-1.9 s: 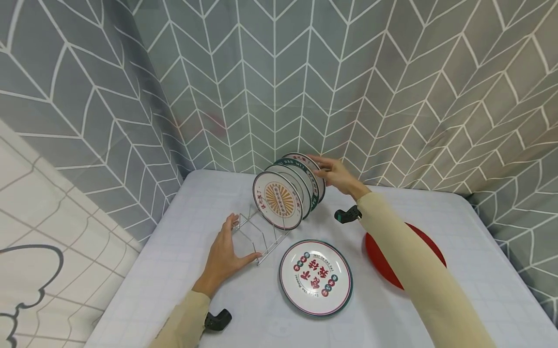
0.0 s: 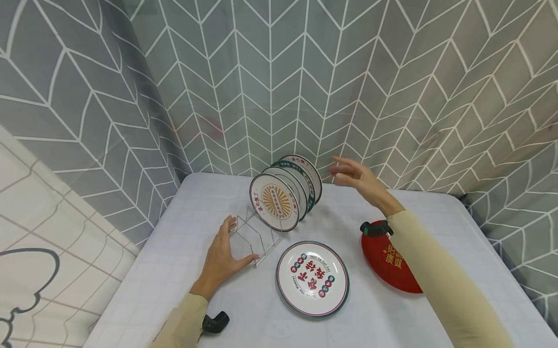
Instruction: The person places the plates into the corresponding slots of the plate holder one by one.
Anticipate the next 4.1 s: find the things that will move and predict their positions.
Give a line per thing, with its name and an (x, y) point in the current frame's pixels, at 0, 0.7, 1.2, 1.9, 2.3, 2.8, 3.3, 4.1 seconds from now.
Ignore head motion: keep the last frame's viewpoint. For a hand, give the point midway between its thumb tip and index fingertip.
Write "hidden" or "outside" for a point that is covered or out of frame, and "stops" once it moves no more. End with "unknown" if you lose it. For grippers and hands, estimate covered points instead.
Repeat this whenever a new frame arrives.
white plate with red characters and colored dots: (312, 278) (312, 279) (316, 275) (317, 276) (316, 281) (325, 242) (355, 147) (336, 154)
right hand: (332, 170) (325, 258) (327, 247) (328, 248) (329, 249) (343, 220) (385, 133) (356, 139)

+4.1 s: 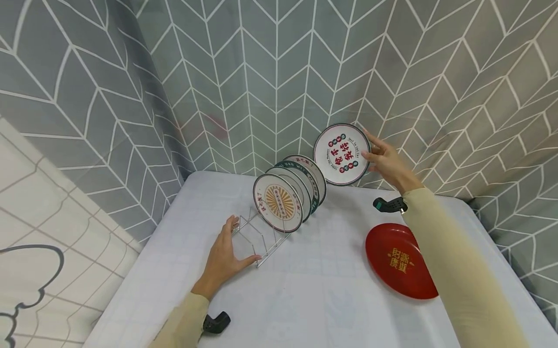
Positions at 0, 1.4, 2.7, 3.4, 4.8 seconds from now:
white plate with red characters and colored dots: (342, 155) (317, 164) stops
right hand: (362, 140) (325, 158) (332, 143) (318, 159) (389, 245)

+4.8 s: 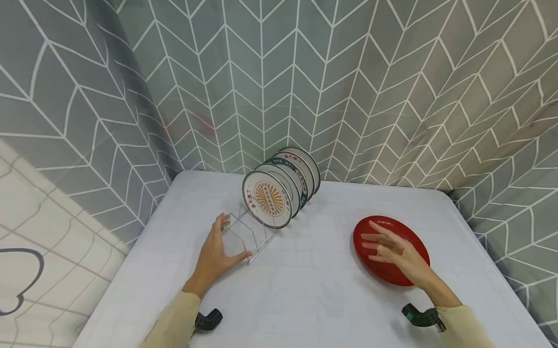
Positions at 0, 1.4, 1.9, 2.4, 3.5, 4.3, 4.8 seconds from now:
red plate with gold characters: (389, 250) (390, 248) (387, 246) hidden (276, 194) (272, 191) (254, 212)
right hand: (374, 237) (423, 250) (426, 242) unknown

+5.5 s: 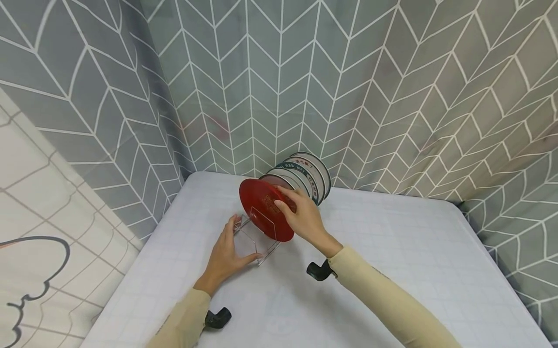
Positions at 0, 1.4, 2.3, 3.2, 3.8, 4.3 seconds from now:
red plate with gold characters: (266, 210) (268, 207) (268, 208) (292, 215) (307, 221) (307, 220)
metal wire plate rack: (259, 238) (259, 235) (260, 233) (286, 243) (305, 249) (305, 249)
left hand: (248, 237) (243, 221) (245, 222) (275, 239) (296, 250) (298, 251)
right hand: (274, 196) (258, 243) (262, 235) (296, 245) (317, 251) (319, 252)

